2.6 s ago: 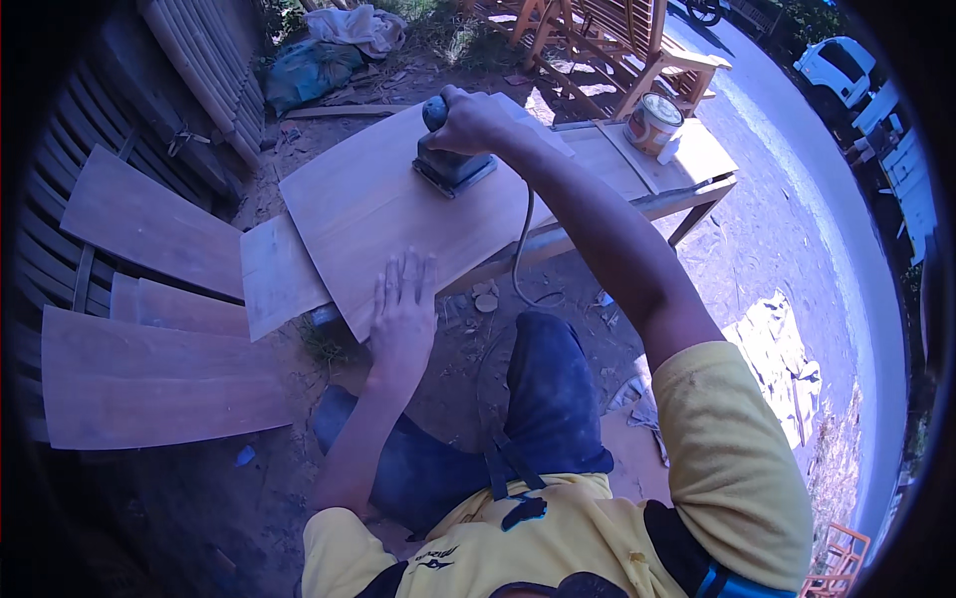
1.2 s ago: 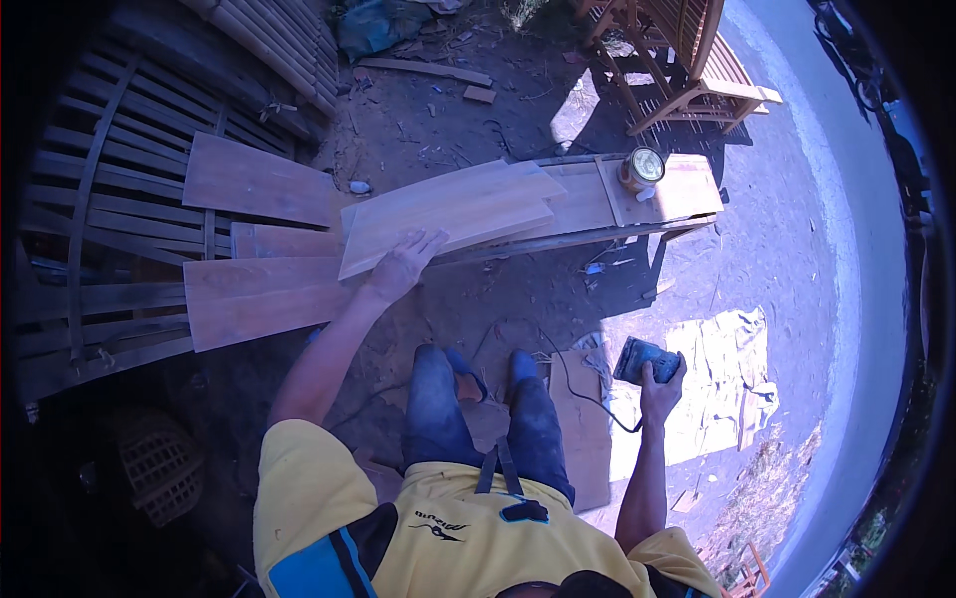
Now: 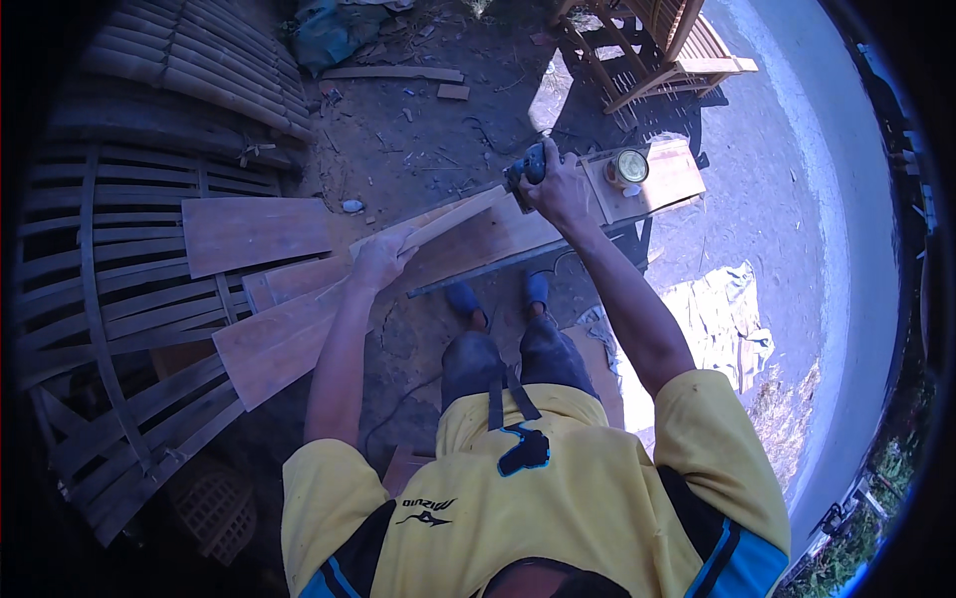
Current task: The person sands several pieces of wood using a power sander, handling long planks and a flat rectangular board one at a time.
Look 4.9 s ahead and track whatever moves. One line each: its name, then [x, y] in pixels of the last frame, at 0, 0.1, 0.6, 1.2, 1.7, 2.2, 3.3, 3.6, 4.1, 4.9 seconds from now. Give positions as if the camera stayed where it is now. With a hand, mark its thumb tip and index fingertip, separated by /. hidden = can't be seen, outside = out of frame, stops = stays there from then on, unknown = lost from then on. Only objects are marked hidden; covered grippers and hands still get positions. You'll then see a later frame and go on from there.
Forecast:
blue power sander: [526, 176] [528, 178] [538, 186] [512, 181] [520, 193] [496, 176] [483, 181] [392, 231] [403, 231] [469, 182]
flat rectangular wooden board: [445, 227] [450, 225] [451, 221] [440, 225] [440, 223] [435, 228] [412, 247] [395, 259] [397, 266] [421, 253]
left hand: [415, 248]/[414, 229] [416, 248]/[414, 229] [442, 233]/[429, 219] [441, 236]/[431, 225] [434, 232]/[421, 219] [418, 239]/[405, 231] [361, 272]/[350, 265] [359, 278]/[350, 271] [358, 273]/[355, 263] [367, 272]/[361, 259]
right hand: [523, 184]/[547, 141] [530, 182]/[551, 139] [560, 170]/[560, 159] [526, 158]/[523, 156] [543, 173]/[534, 171] [496, 192]/[514, 139] [474, 192]/[502, 144] [394, 252]/[402, 194] [406, 236]/[407, 184] [458, 175]/[479, 131]

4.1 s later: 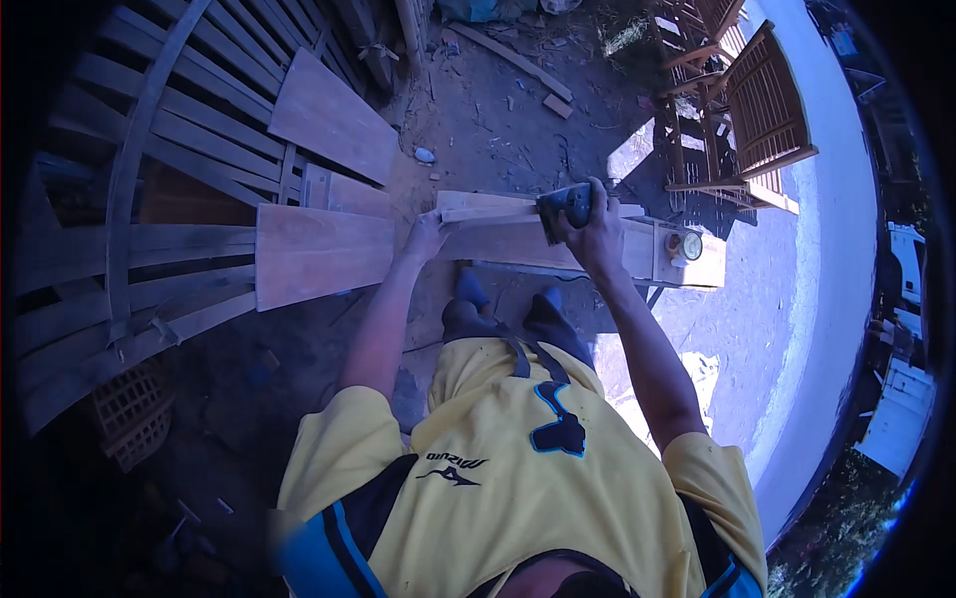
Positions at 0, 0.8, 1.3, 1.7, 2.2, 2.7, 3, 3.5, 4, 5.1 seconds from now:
blue power sander: [565, 209] [622, 201] [500, 218] [618, 211] [535, 223] [680, 254] [667, 280] [692, 338] [685, 268] [625, 224]
flat rectangular wooden board: [500, 232] [524, 232] [530, 246] [521, 233] [546, 221] [548, 226] [531, 208] [605, 213] [519, 221] [556, 235]
left hand: [459, 220]/[458, 210] [462, 223]/[459, 208] [458, 239]/[460, 227] [453, 231]/[461, 215] [435, 205]/[452, 203] [465, 222]/[481, 201] [577, 205]/[579, 194] [566, 210]/[566, 189] [453, 216]/[451, 198] [528, 236]/[521, 218]
right hand: [563, 215]/[593, 177] [621, 192]/[647, 170] [487, 209]/[502, 172] [619, 206]/[647, 179] [517, 253]/[544, 206] [687, 253]/[711, 253] [674, 280]/[689, 283] [700, 338]/[708, 344] [693, 271]/[711, 264] [624, 223]/[662, 195]

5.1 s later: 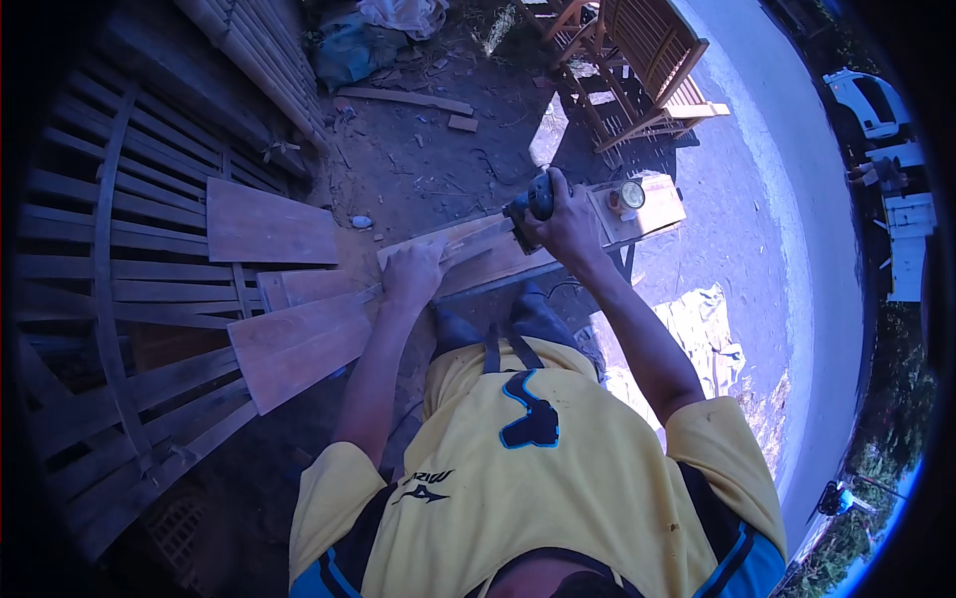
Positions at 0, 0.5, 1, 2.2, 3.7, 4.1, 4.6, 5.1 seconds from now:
blue power sander: [530, 211] [525, 213] [574, 196] [507, 203] [495, 225] [396, 282] [393, 286] [436, 251]
flat rectangular wooden board: [475, 250] [470, 255] [471, 253] [443, 251] [439, 269] [429, 291] [430, 304] [418, 283]
left hand: [449, 263]/[437, 249] [448, 261]/[433, 247] [441, 262]/[422, 250] [425, 261]/[403, 254] [399, 284]/[385, 272] [404, 283]/[393, 274] [407, 290]/[401, 280] [406, 281]/[395, 273]
right hand: [529, 210]/[554, 166] [527, 212]/[551, 167] [573, 195]/[600, 161] [533, 181]/[521, 173] [507, 231]/[478, 180] [418, 288]/[382, 233] [405, 312]/[392, 245] [437, 268]/[452, 204]

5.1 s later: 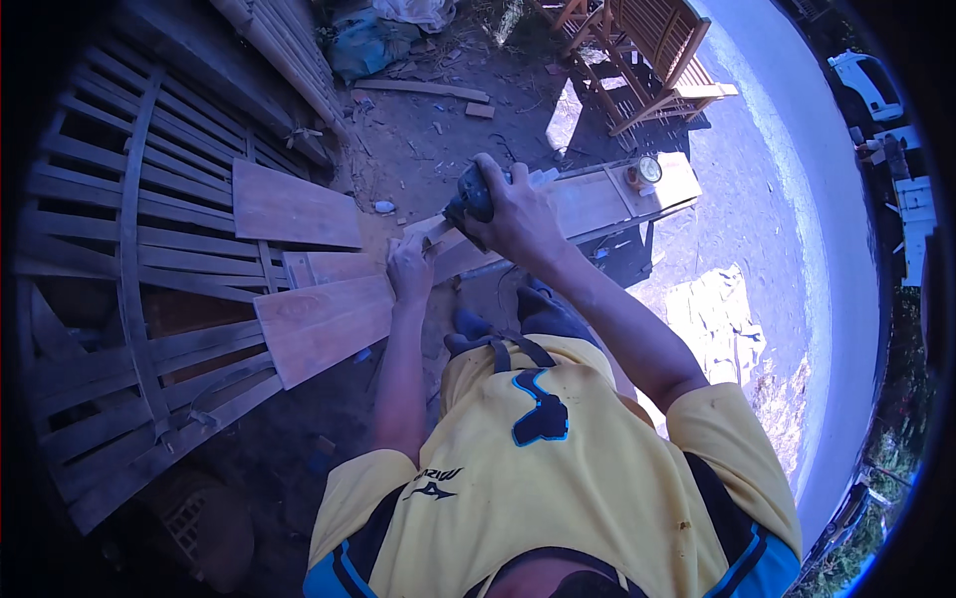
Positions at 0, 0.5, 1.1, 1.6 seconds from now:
blue power sander: [471, 202] [523, 165] [489, 177] [523, 166]
flat rectangular wooden board: [448, 248] [476, 224] [469, 237] [475, 235]
right hand: [471, 218]/[484, 157] [519, 172]/[544, 123] [477, 187]/[495, 133] [515, 178]/[542, 127]

